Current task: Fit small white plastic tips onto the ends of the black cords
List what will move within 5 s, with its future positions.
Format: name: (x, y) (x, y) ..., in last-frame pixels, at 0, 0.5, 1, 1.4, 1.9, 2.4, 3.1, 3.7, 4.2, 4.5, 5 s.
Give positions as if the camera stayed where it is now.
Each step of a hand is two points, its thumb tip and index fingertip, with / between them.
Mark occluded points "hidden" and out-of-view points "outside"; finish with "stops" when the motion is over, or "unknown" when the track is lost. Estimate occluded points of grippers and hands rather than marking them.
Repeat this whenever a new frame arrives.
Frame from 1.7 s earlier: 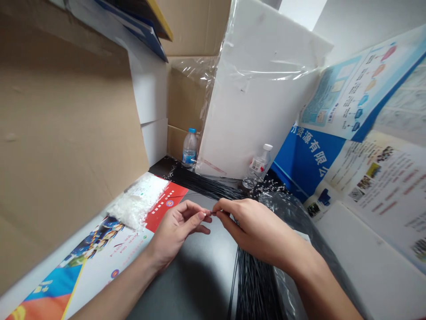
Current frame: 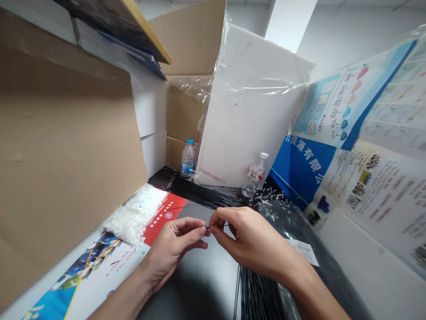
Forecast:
thin black cord: (210, 228) (208, 229) (209, 225) (208, 227) (203, 223) (205, 221) (203, 221) (205, 220) (206, 224) (203, 228) (207, 225)
left hand: (209, 227)/(207, 226) (208, 226)/(207, 226) (208, 227)/(208, 225) (208, 226)/(207, 229) (201, 219)/(198, 223) (204, 225)/(204, 220) (197, 217)/(196, 222) (199, 217)/(200, 219) (202, 225)/(201, 231) (203, 227)/(203, 234) (207, 230)/(206, 229)
right hand: (215, 228)/(213, 236) (213, 228)/(211, 233) (213, 226)/(212, 232) (212, 229)/(210, 234) (211, 225)/(208, 228) (214, 222)/(212, 228) (213, 223)/(207, 225) (218, 220)/(213, 228) (217, 225)/(215, 235) (208, 227)/(207, 232) (213, 224)/(213, 230)

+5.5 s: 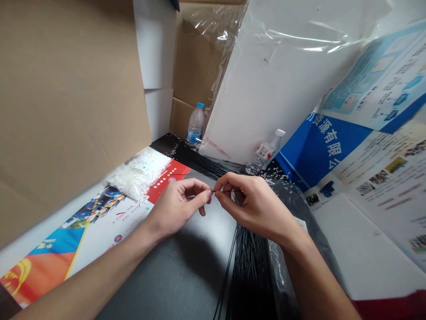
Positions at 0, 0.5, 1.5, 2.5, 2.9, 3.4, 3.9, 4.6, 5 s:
thin black cord: (214, 191) (215, 192) (217, 194) (217, 193) (215, 193) (216, 194) (215, 193) (209, 185) (207, 184)
left hand: (214, 192)/(214, 198) (214, 195)/(215, 193) (215, 192)/(212, 191) (218, 194)/(218, 188) (218, 194)/(217, 192) (218, 194)/(217, 194) (219, 195)/(217, 193) (209, 185)/(210, 185) (208, 184)/(208, 184)
right hand: (219, 193)/(217, 197) (221, 193)/(218, 198) (220, 194)/(218, 198) (219, 196)/(216, 201) (217, 197)/(215, 202) (218, 196)/(216, 204) (216, 195)/(215, 203) (210, 189)/(211, 195) (210, 188)/(206, 194)

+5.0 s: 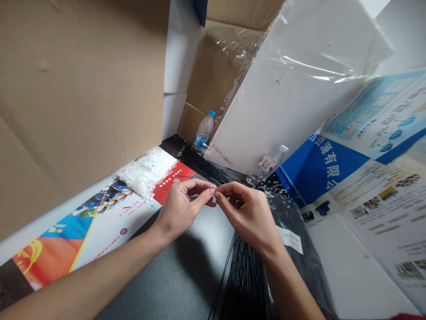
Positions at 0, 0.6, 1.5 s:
thin black cord: (216, 189) (216, 191) (217, 205)
left hand: (217, 190)/(216, 189) (216, 192)/(217, 192) (208, 184)/(205, 182)
right hand: (218, 194)/(214, 199) (217, 195)/(217, 202) (228, 228)/(236, 244)

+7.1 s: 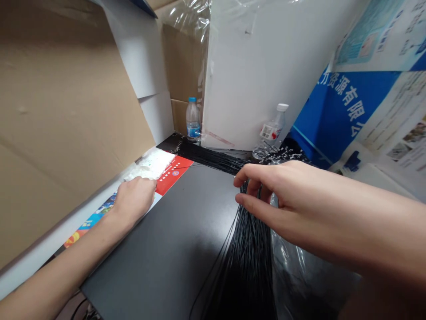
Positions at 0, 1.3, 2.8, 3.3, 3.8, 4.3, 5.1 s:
left hand: (155, 187)/(155, 194) (190, 167)/(191, 169) (196, 174)/(197, 174) (195, 178)/(195, 172) (198, 181)/(198, 177) (198, 180)/(199, 181) (195, 179)/(204, 176)
right hand: (239, 195)/(237, 189) (177, 166)/(178, 167) (203, 178)/(200, 178) (202, 180)/(200, 181) stops

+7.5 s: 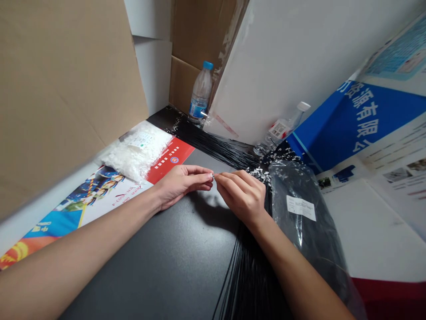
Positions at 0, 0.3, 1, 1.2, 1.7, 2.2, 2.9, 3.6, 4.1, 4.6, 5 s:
left hand: (214, 177)/(213, 175) (213, 176)/(213, 174) (214, 177)/(216, 175) (215, 176)/(215, 175) (215, 176)/(215, 176) (215, 178)/(213, 177) (217, 180)/(214, 179) (217, 181)/(212, 182) (220, 184)/(214, 184) (215, 175)/(210, 176) (215, 178)/(212, 178)
right hand: (219, 181)/(211, 180) (218, 182)/(210, 179) (220, 180)/(214, 180) (220, 180)/(213, 179) (219, 181)/(213, 180) (220, 184)/(213, 183) (212, 184)/(209, 187) (342, 119)/(327, 121) (280, 168)/(268, 157) (217, 180)/(214, 182) (214, 182)/(213, 186)

